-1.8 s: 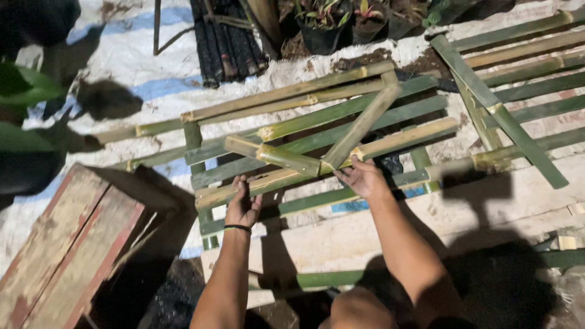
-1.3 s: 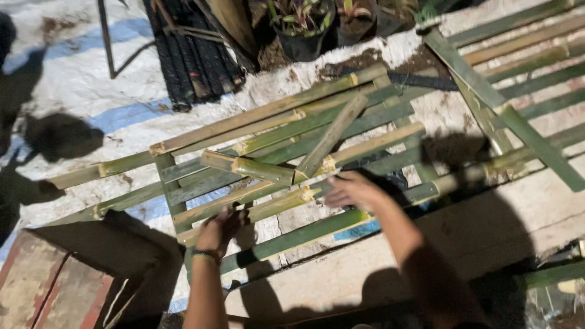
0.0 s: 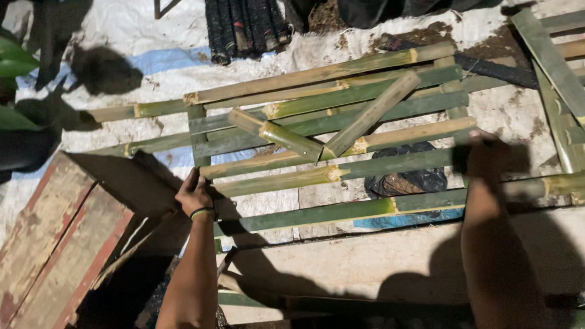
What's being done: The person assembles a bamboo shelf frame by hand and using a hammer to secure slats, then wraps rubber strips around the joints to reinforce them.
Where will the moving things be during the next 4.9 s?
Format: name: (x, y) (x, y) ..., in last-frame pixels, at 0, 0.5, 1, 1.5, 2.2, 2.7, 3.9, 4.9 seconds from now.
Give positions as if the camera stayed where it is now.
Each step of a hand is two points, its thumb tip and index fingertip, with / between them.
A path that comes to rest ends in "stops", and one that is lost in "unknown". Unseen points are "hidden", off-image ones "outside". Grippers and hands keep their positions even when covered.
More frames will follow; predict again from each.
three-slat bamboo panel with V-shaped brace: (331, 123) (324, 123) (324, 122) (327, 120) (327, 117) (324, 116) (315, 120) (228, 120)
left hand: (202, 176)/(194, 169) (200, 173)/(192, 165) (201, 173)/(194, 166) (203, 172)/(197, 165) (204, 173)/(190, 160) (246, 204)/(239, 185) (284, 146)/(291, 119) (208, 166)/(182, 119)
right hand: (473, 132)/(474, 131) (468, 136)/(472, 131) (471, 131)/(475, 127) (476, 129)/(480, 126) (473, 133)/(477, 125) (406, 208)/(408, 201) (303, 309)/(303, 287) (304, 292)/(300, 277)

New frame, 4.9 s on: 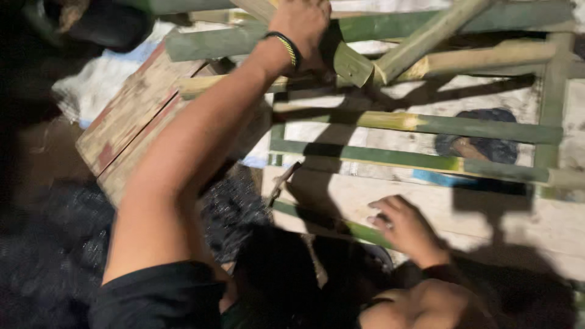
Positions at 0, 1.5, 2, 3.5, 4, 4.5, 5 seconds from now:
three-slat bamboo panel with V-shaped brace: (375, 27) (162, 94) (165, 88) (175, 98) (113, 88) (155, 130) (163, 113)
wooden-handled hammer: (306, 196) (335, 133) (262, 144) (270, 142) (277, 126) (260, 116) (197, 127)
left hand: (325, 76)/(321, 18) (178, 140)/(170, 115) (181, 137)/(173, 113) (215, 147)/(177, 116) (115, 99)/(119, 81) (136, 124)/(146, 100) (132, 124)/(121, 115)
right hand: (374, 222)/(374, 209) (239, 146)/(245, 137) (258, 159)/(261, 151) (269, 159)/(276, 167) (273, 145)/(273, 152) (253, 135)/(252, 134) (201, 145)/(202, 141)

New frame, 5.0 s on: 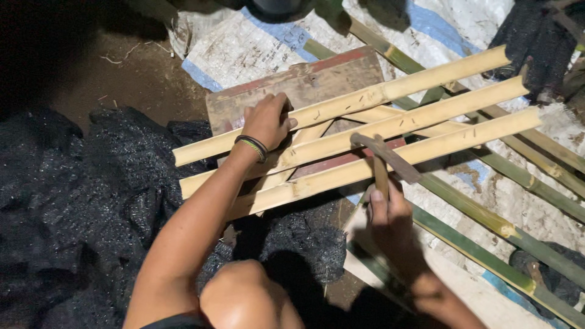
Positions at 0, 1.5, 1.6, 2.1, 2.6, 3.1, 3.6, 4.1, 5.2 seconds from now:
three-slat bamboo panel with V-shaped brace: (352, 139) (343, 138) (345, 138) (349, 137) (351, 138) (351, 136) (342, 137) (347, 142) (342, 97)
wooden-handled hammer: (381, 170) (335, 112) (336, 99) (345, 116) (406, 134) (375, 101) (429, 180) (444, 238) (399, 262)
left hand: (295, 122)/(290, 109) (312, 144)/(293, 122) (312, 144)/(292, 122) (313, 143)/(293, 121) (311, 144)/(298, 111) (310, 143)/(298, 107) (309, 129)/(297, 112) (323, 127)/(321, 106) (293, 112)/(309, 95)
right hand: (379, 189)/(373, 182) (365, 146)/(329, 104) (362, 144)/(331, 102) (361, 138)/(344, 107) (417, 157)/(416, 125) (385, 127)/(377, 97) (439, 211)/(443, 176) (452, 270)/(451, 241) (416, 295)/(403, 259)

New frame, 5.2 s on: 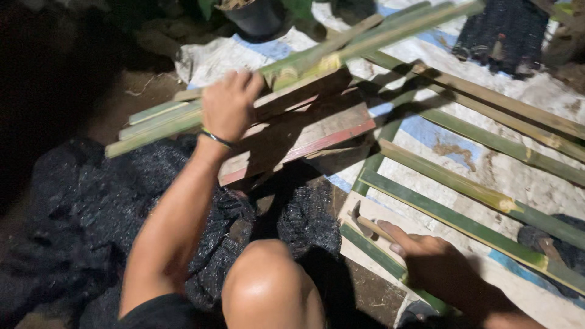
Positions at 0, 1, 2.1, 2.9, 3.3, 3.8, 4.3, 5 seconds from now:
three-slat bamboo panel with V-shaped brace: (288, 78) (275, 112) (281, 104) (286, 112) (393, 100) outside (557, 188) (530, 176)
wooden-handled hammer: (375, 228) (364, 233) (315, 131) (438, 239) (478, 290) (469, 289) (454, 283) (453, 291)
left hand: (248, 98)/(257, 81) (268, 151)/(262, 130) (291, 149)/(283, 125) (291, 149)/(275, 123) (365, 152)/(349, 114) (552, 224)/(563, 188) (510, 209)/(523, 186) (376, 143)/(366, 124)
right hand: (394, 257)/(379, 224) (392, 261)/(377, 234) (330, 155)/(324, 135) (455, 256)/(448, 234) (485, 316)/(492, 300) (478, 311)/(488, 298) (463, 312)/(474, 296) outside

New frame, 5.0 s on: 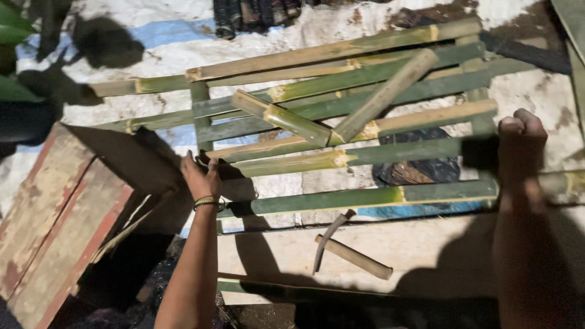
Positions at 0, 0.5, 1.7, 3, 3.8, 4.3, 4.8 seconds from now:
black rubber strip: hidden hidden hidden hidden outside outside (256, 247)
long loose split bamboo slat: (411, 303) (411, 303) (411, 303) (411, 303) (467, 311) (416, 287) (416, 287)
left hand: (214, 160)/(190, 150) (208, 155)/(196, 148) (204, 154)/(196, 146) (321, 227)/(325, 216) (329, 247)/(336, 239) (339, 245)/(351, 235) (237, 265)/(223, 202)
right hand: (502, 133)/(508, 126) (495, 127)/(501, 121) (493, 128)/(498, 118) (445, 250)/(464, 240) outside outside (307, 223)/(260, 216)

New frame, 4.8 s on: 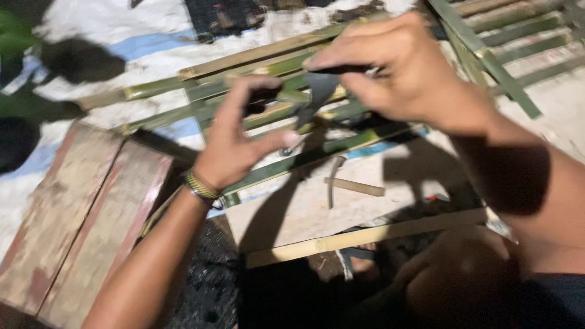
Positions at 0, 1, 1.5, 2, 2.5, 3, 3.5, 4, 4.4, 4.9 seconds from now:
black rubber strip: (315, 101) (260, 156) (220, 161) (225, 172) (238, 157) (260, 140) (258, 158) (232, 167) (239, 152) (294, 156)
left hand: (296, 137)/(280, 90) (221, 181)/(221, 178) (215, 166)/(216, 155) (222, 171)/(217, 158) (240, 172)/(228, 147) (233, 176)/(228, 156) (223, 173)/(223, 161) (215, 162)/(209, 154) (134, 139)/(124, 131) (232, 197)/(236, 187)
right hand: (347, 65)/(322, 65) (294, 145)/(280, 124) (231, 165)/(219, 151) (231, 166)/(215, 153) (233, 134)/(229, 133) (268, 116)/(269, 114) (248, 135)/(240, 126) (237, 170)/(232, 165) (256, 167)/(252, 162) (311, 205)/(313, 195)

